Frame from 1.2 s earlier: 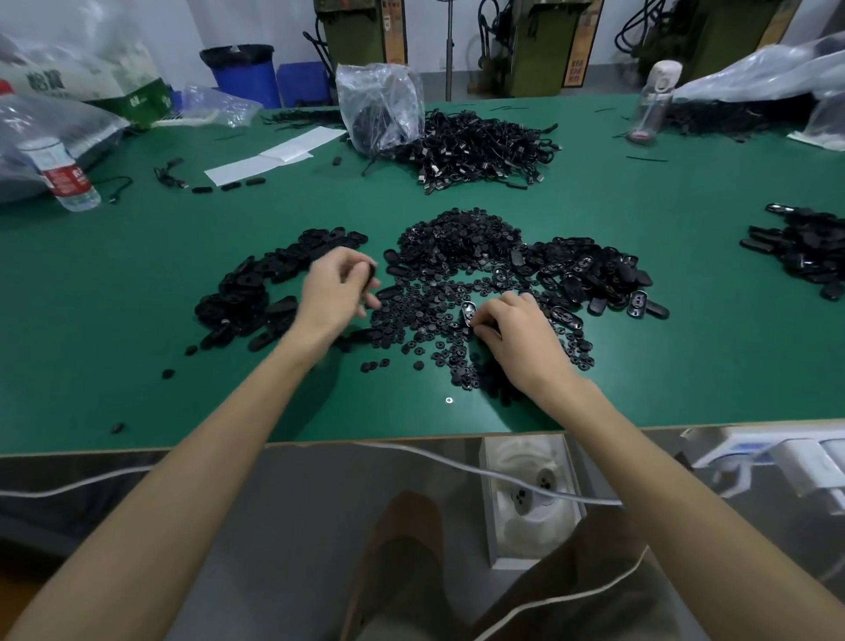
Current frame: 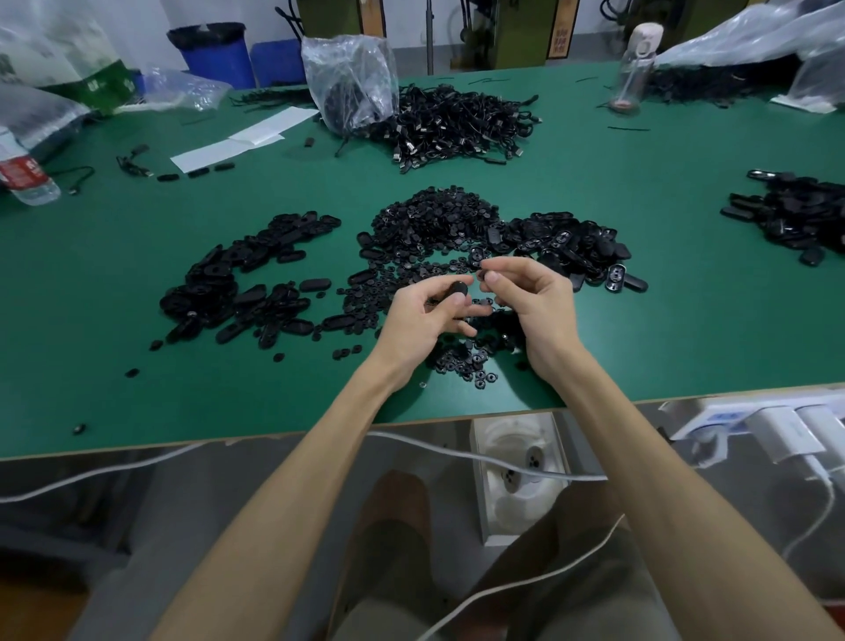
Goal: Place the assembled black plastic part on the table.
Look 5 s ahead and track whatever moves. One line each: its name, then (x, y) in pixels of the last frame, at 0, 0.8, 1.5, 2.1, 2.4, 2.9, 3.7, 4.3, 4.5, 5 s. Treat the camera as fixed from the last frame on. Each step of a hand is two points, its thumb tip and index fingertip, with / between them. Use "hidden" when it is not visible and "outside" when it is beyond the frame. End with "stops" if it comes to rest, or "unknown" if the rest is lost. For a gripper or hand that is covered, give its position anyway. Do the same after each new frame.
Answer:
left hand: (460, 298)/(467, 279) (457, 302)/(458, 273) (449, 290)/(440, 290) (449, 292)/(439, 292) (453, 296)/(441, 295) (443, 291)/(443, 284) (449, 305)/(455, 295) (448, 305)/(459, 293) (450, 305)/(462, 293) (455, 303)/(459, 290)
right hand: (487, 278)/(486, 267) (482, 281)/(477, 273) (476, 280)/(475, 275) (471, 290)/(469, 285) (471, 289)/(466, 287) (475, 293)/(454, 285) (465, 295)/(463, 293) stops

